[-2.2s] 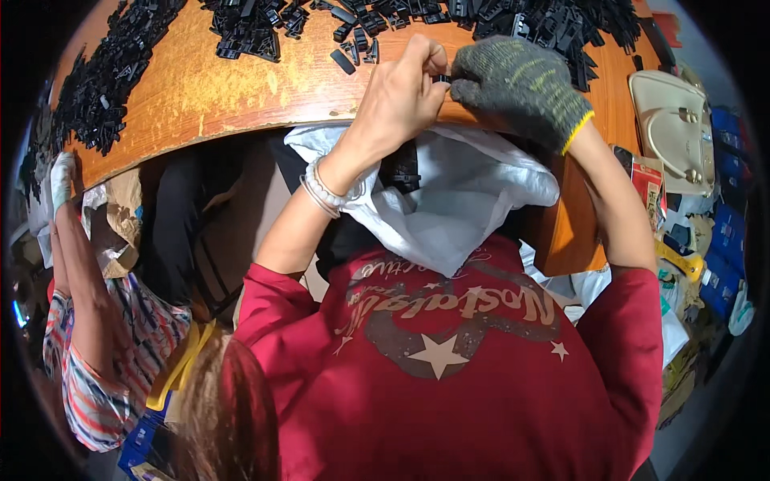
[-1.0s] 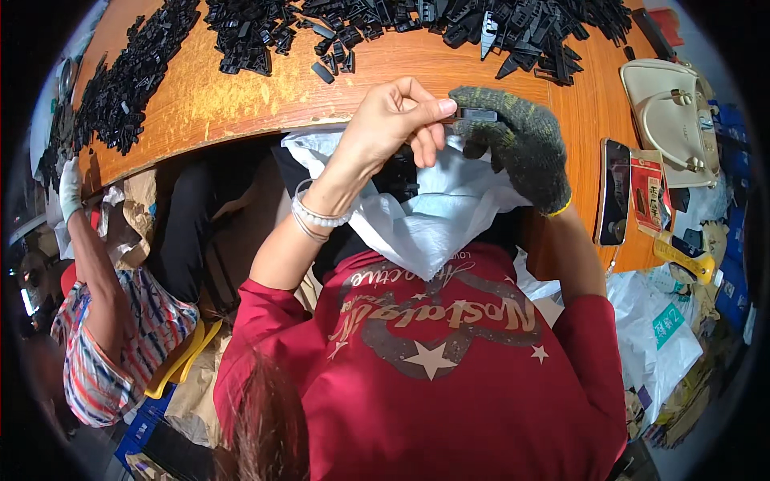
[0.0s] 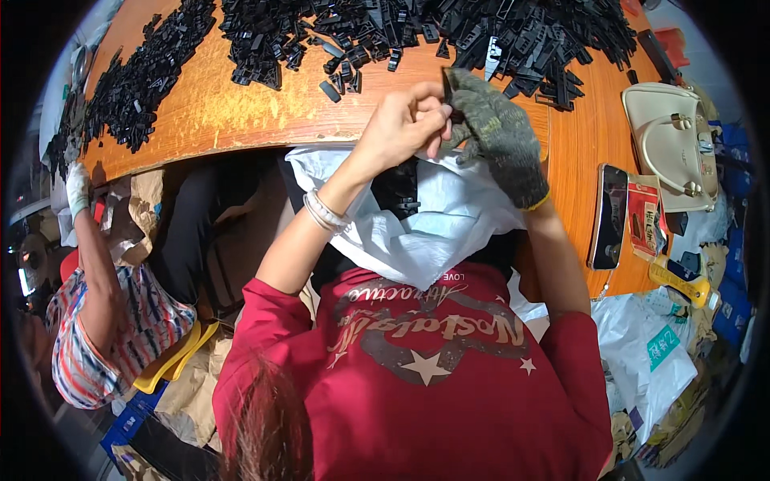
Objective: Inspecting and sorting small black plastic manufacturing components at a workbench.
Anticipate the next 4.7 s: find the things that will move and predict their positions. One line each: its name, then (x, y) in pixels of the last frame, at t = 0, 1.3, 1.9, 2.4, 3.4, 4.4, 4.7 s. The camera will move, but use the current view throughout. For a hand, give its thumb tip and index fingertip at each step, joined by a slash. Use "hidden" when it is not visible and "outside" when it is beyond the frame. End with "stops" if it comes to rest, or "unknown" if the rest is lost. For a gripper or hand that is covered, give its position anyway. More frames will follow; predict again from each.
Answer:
black plastic clip body: (448, 91) hidden (464, 117) (490, 137) hidden hidden hidden
small black plastic clip lever: hidden hidden (447, 114) (451, 135) hidden hidden hidden
black plastic clip body: hidden hidden hidden hidden (446, 81) (485, 127) (477, 120)
left hand: (447, 108)/(446, 106) (435, 125)/(434, 111) (444, 117)/(443, 107) (444, 123)/(445, 122) (450, 92)/(428, 83) (390, 52)/(382, 43) (396, 56)/(389, 47)
right hand: (455, 139)/(446, 103) (460, 144)/(448, 113) (461, 126)/(475, 115) (488, 155)/(473, 127) (488, 142)/(478, 121) (500, 131)/(489, 110) (502, 129)/(492, 103)

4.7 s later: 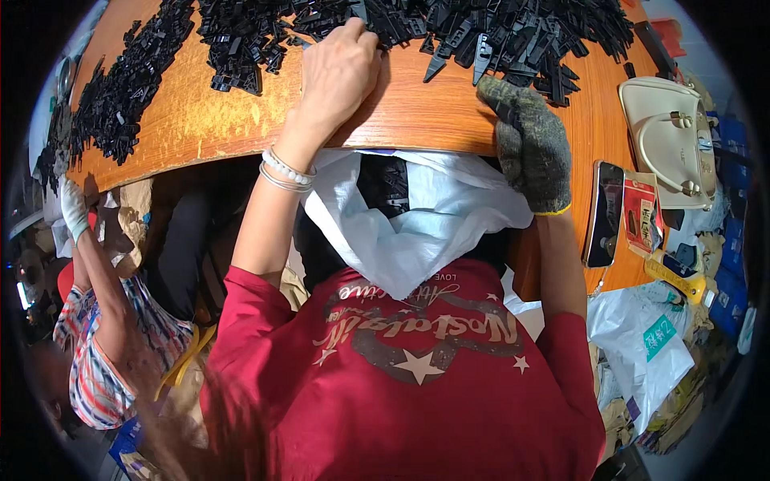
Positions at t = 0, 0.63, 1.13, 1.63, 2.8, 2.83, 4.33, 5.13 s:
black plastic clip body: (468, 117) (449, 102) (418, 97) (434, 101) (460, 130) (460, 131) hidden hidden
small black plastic clip lever: hidden (418, 97) (411, 99) (415, 101) (436, 129) (436, 130) hidden hidden
black plastic clip body: hidden hidden hidden hidden hidden hidden (461, 106) (436, 101)
left hand: (382, 52)/(374, 42) (421, 102)/(413, 89) (415, 112)/(406, 97) (419, 106)/(414, 90) (432, 120)/(424, 128) (434, 121)/(424, 129) (422, 95)/(415, 88) (424, 107)/(416, 95)
right hand: (494, 127)/(483, 101) (460, 124)/(445, 110) (417, 125)/(418, 101) (434, 95)/(438, 83) (463, 140)/(447, 119) (464, 139)/(448, 120) (472, 125)/(460, 110) (446, 102)/(453, 94)

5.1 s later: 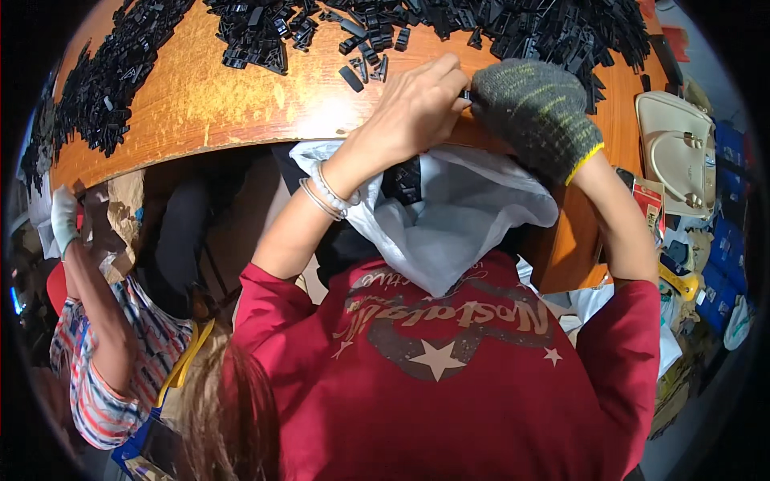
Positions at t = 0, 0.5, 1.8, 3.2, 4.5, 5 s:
black plastic clip body: (476, 97) (493, 99) hidden hidden hidden hidden
black plastic clip body: hidden hidden hidden (499, 117) hidden (519, 131)
small black plastic clip lever: hidden hidden (463, 87) (469, 113) (469, 116) (471, 119)
left hand: (463, 102)/(458, 89) (458, 101)/(450, 82) (459, 95)/(445, 85) (462, 119)/(455, 105) (463, 123)/(463, 115) (471, 123)/(466, 117)
right hand: (487, 100)/(494, 93) (496, 131)/(486, 108) (531, 117)/(528, 92) (508, 145)/(497, 124) (481, 124)/(494, 111) (519, 149)/(506, 125)

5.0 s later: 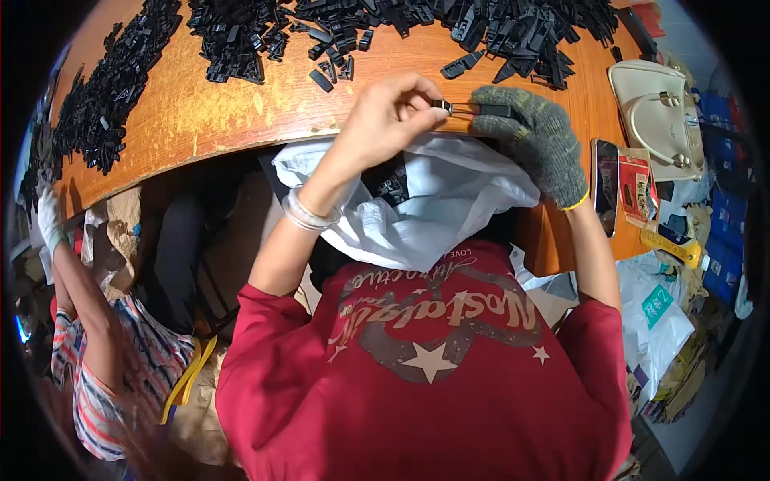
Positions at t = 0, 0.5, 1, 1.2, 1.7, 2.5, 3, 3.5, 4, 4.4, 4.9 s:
black plastic clip body: (488, 111) (483, 123) (472, 137) hidden hidden hidden hidden hidden hidden hidden hidden
small black plastic clip lever: (440, 106) (445, 121) (442, 137) hidden hidden hidden hidden hidden hidden hidden hidden
black plastic clip body: (455, 69) (455, 69) (455, 69) (450, 68) (493, 91) (466, 96) (479, 105) (494, 116) (474, 139) hidden hidden
small black plastic clip lever: hidden hidden hidden hidden hidden (435, 93) (435, 96) (442, 115) hidden hidden hidden
black plastic clip body: (504, 72) (504, 72) (504, 72) (504, 72) (504, 72) (504, 72) (504, 72) (504, 72) (504, 72) (503, 69) (469, 103)
left hand: (440, 110)/(435, 105) (431, 108)/(445, 104) (453, 113)/(430, 108) (459, 81)/(434, 64) (387, 49)/(368, 51) (430, 96)/(429, 85) (433, 109)/(431, 93) (438, 98)/(443, 99) (457, 118)/(439, 112) (492, 81)/(479, 73) (358, 84)/(357, 72)
right hand: (491, 129)/(474, 107) (478, 136)/(465, 112) (464, 162)/(455, 129) (479, 159)/(462, 136) (476, 124)/(460, 102) (473, 108)/(470, 93) (455, 105)/(457, 91) (491, 124)/(477, 100) (463, 153)/(451, 130) (514, 144)/(493, 132) (490, 117)/(475, 99)

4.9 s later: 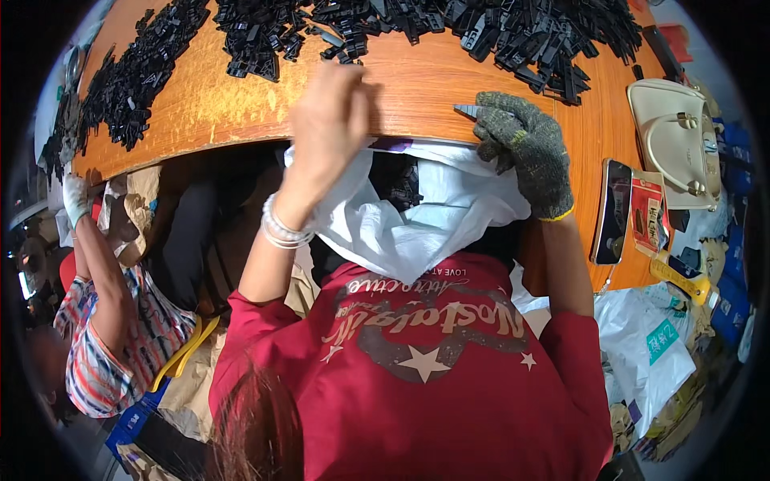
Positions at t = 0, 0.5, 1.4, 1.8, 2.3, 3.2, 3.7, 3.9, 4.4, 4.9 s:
black plastic clip body: (473, 112) (468, 114) (440, 107) (458, 112) (481, 119) hidden hidden hidden hidden hidden
small black plastic clip lever: hidden (391, 95) (429, 107) (432, 109) (437, 115) hidden hidden hidden hidden hidden
black plastic clip body: hidden hidden hidden hidden hidden hidden (500, 51) (498, 113) (476, 113) (483, 121)
small black plastic clip lever: hidden hidden hidden hidden hidden hidden hidden hidden (337, 90) (441, 112)
left hand: (366, 87)/(365, 76) (388, 107)/(388, 89) (425, 112)/(428, 101) (432, 117)/(433, 102) (419, 111)/(427, 105) (510, 63)/(488, 52) (490, 66)/(475, 52) (468, 113)/(464, 100) (340, 72)/(334, 72) (432, 114)/(434, 106)
right hand: (496, 128)/(483, 109) (485, 137)/(476, 118) (454, 120)/(456, 103) (454, 128)/(460, 110) (484, 138)/(473, 108) (492, 176)/(476, 156) (513, 121)/(502, 103) (492, 136)/(478, 105) (486, 134)/(470, 118) (476, 134)/(470, 113)

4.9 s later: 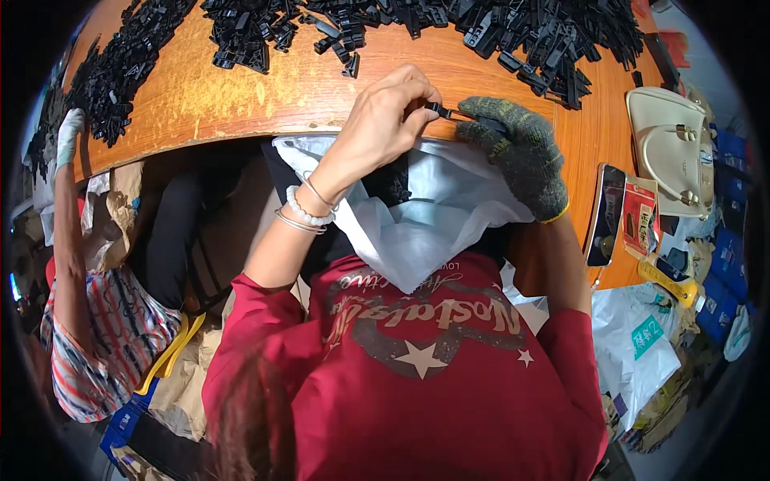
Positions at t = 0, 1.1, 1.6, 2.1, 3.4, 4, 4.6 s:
black plastic clip body: (481, 121) hidden (476, 128) (476, 159) hidden hidden hidden
small black plastic clip lever: (438, 109) (437, 104) (445, 125) hidden hidden hidden hidden
black plastic clip body: hidden hidden hidden hidden (458, 108) (463, 116) (478, 122)
small black plastic clip lever: hidden hidden hidden hidden (408, 99) (431, 109) (434, 113)
left hand: (429, 112)/(431, 103) (435, 111)/(435, 100) (433, 110)/(438, 104) (466, 105)/(443, 99) (406, 103)/(392, 92) (426, 112)/(427, 103) (428, 127)/(436, 106)
right hand: (473, 134)/(468, 112) (450, 116)/(459, 100) (469, 142)/(457, 120) (481, 168)/(465, 138) (455, 143)/(449, 119) (470, 131)/(471, 107) (441, 136)/(460, 119)

